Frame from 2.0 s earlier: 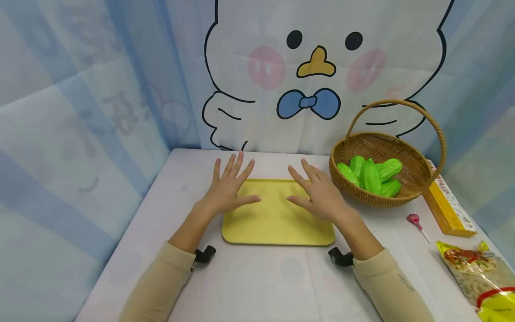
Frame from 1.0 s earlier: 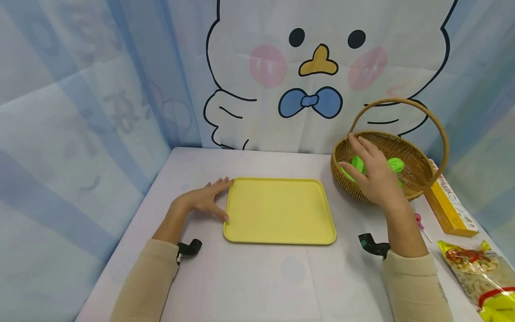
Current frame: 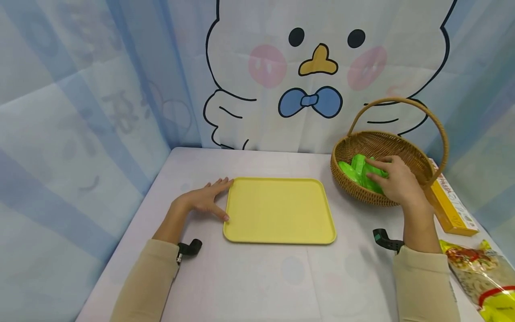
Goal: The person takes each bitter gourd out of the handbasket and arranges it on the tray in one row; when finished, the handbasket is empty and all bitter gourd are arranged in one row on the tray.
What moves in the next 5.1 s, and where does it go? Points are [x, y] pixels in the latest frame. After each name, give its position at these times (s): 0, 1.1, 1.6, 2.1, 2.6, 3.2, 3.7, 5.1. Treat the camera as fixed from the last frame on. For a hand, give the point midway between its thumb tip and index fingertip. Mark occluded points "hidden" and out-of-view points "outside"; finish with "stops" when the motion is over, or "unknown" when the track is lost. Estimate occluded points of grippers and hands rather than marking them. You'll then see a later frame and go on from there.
green bitter gourd: [372, 174] [378, 162] [365, 152] [328, 161] [298, 169] [269, 176] [253, 181] [243, 200]
right hand: [366, 166] [375, 153] [365, 145] [329, 157] [298, 166] [269, 175] [252, 179] [242, 194]

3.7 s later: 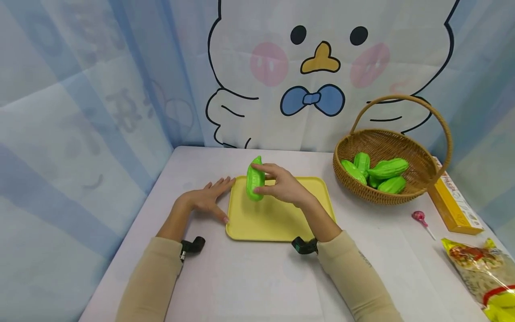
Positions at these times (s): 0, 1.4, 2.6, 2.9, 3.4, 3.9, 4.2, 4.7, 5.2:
green bitter gourd: [255, 179] [246, 199] stops
right hand: [254, 178] [244, 193] [242, 193] [241, 193] [242, 193] [241, 193] [243, 191] [265, 168] [294, 154]

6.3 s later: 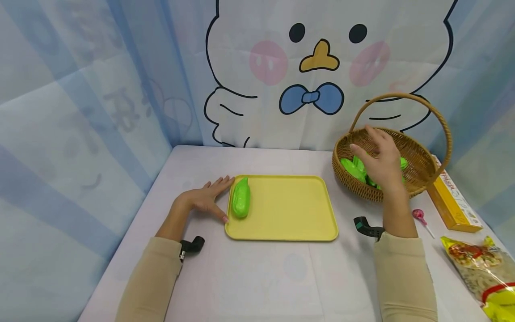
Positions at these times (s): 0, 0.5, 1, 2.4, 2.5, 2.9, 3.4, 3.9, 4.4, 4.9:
green bitter gourd: [401, 164] [401, 164] [401, 164] [382, 165] [382, 165] [382, 162] [377, 153] [360, 146] [337, 150] [311, 158]
right hand: [359, 135] [375, 139] [377, 150] [375, 159] [375, 159] [377, 156] [369, 148] [353, 144] [332, 147] [308, 156]

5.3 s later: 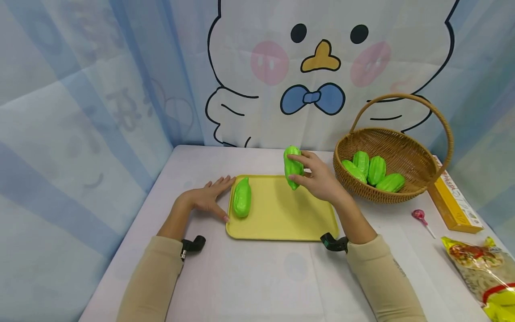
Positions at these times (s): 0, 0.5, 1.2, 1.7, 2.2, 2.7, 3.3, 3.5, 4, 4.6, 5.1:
green bitter gourd: [293, 167] [280, 177] [269, 188] [264, 193] [261, 197] stops
right hand: [289, 167] [278, 176] [267, 187] [261, 191] stops

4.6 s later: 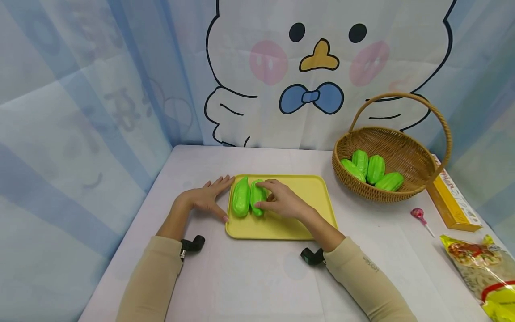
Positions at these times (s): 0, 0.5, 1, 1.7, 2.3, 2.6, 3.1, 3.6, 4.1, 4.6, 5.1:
right hand: [257, 194] [258, 192] [277, 170] [320, 143] [350, 134] [359, 137] [368, 145] [372, 152] [372, 160] [371, 162] [374, 158]

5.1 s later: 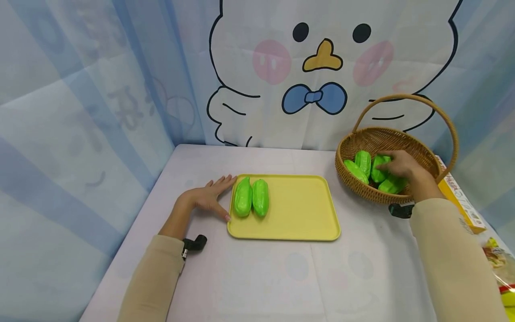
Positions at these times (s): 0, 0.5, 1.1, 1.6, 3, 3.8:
green bitter gourd: [381, 168] [381, 155] [372, 145] [358, 142] [315, 165] [290, 183]
right hand: [376, 159] [377, 146] [368, 135] [355, 133] [314, 158] [289, 176]

